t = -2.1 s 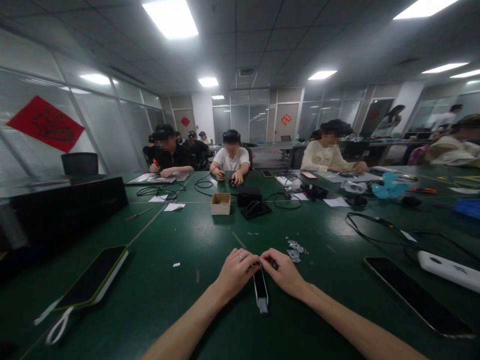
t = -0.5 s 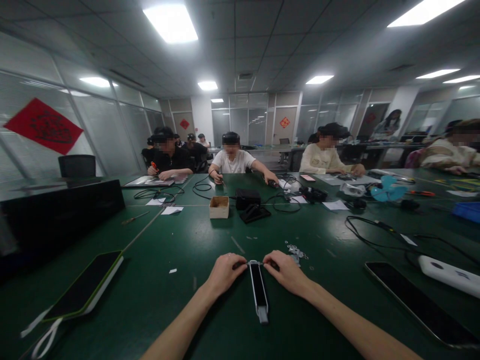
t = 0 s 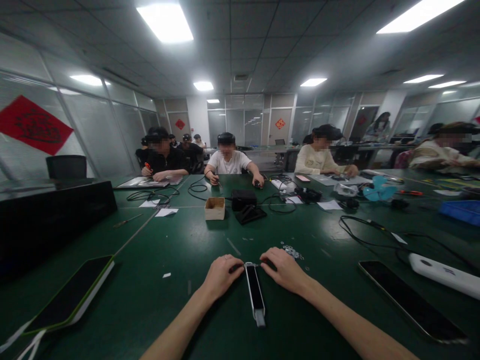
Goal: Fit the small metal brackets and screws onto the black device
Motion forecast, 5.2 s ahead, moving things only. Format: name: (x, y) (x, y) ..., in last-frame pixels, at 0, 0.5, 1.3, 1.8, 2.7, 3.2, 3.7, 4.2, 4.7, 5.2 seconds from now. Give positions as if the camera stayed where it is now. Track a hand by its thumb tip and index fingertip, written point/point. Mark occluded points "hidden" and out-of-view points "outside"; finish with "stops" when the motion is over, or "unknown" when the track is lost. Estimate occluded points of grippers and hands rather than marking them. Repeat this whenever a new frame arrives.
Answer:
bunch of small metal brackets: (291, 252) (291, 252) (295, 247) (305, 245) hidden hidden (306, 249) stops
right hand: (264, 263)/(261, 262) (296, 246)/(291, 247) (294, 241)/(294, 245) (302, 240)/(301, 241) (290, 245)/(288, 248) (288, 247)/(284, 248) (275, 258)/(270, 258) (264, 267)/(257, 265) (261, 267)/(255, 266) (258, 270)/(254, 265)

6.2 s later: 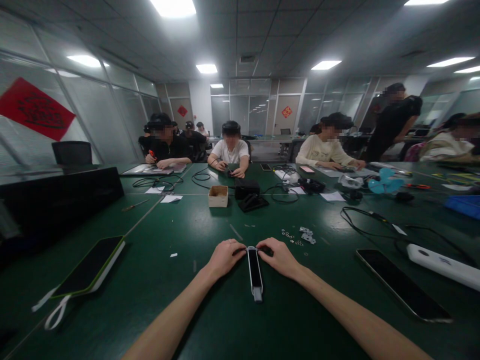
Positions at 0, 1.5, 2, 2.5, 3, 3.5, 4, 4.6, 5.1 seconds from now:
right hand: (260, 252)/(256, 249) (266, 249)/(262, 241) (306, 241)/(306, 245) (304, 244)/(302, 244) (299, 240)/(299, 244) (274, 243)/(270, 242) (257, 255)/(256, 254) (263, 248)/(262, 247) (263, 250)/(262, 251)

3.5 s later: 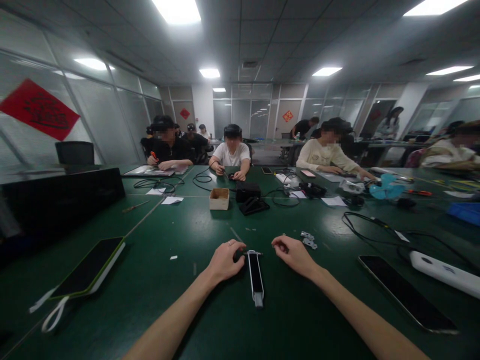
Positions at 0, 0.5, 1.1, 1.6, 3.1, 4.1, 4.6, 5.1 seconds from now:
black device with silver frame: (255, 276) (255, 276) (255, 276) (255, 276) (262, 278) (273, 278) (276, 277) (277, 278)
left hand: (243, 257)/(246, 248) (253, 261)/(256, 256) (243, 253)/(245, 249) (241, 256)/(244, 254) (245, 258)/(246, 259) (248, 265)/(250, 270) (251, 270)/(257, 272) (253, 274)/(258, 275)
right hand: (276, 247)/(272, 246) (258, 259)/(257, 258) (264, 252)/(263, 251) (264, 254)/(263, 255) (265, 255)/(263, 256) (264, 254)/(262, 257) stops

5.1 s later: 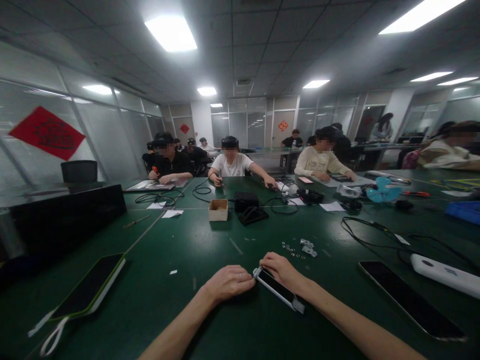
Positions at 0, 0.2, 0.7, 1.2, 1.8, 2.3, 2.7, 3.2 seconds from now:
black device with silver frame: (277, 288) (277, 288) (270, 288) (265, 288) (264, 287) (260, 289) stops
left hand: (252, 285)/(257, 286) (252, 283)/(256, 285) (248, 274)/(249, 274) (247, 270)/(250, 269) stops

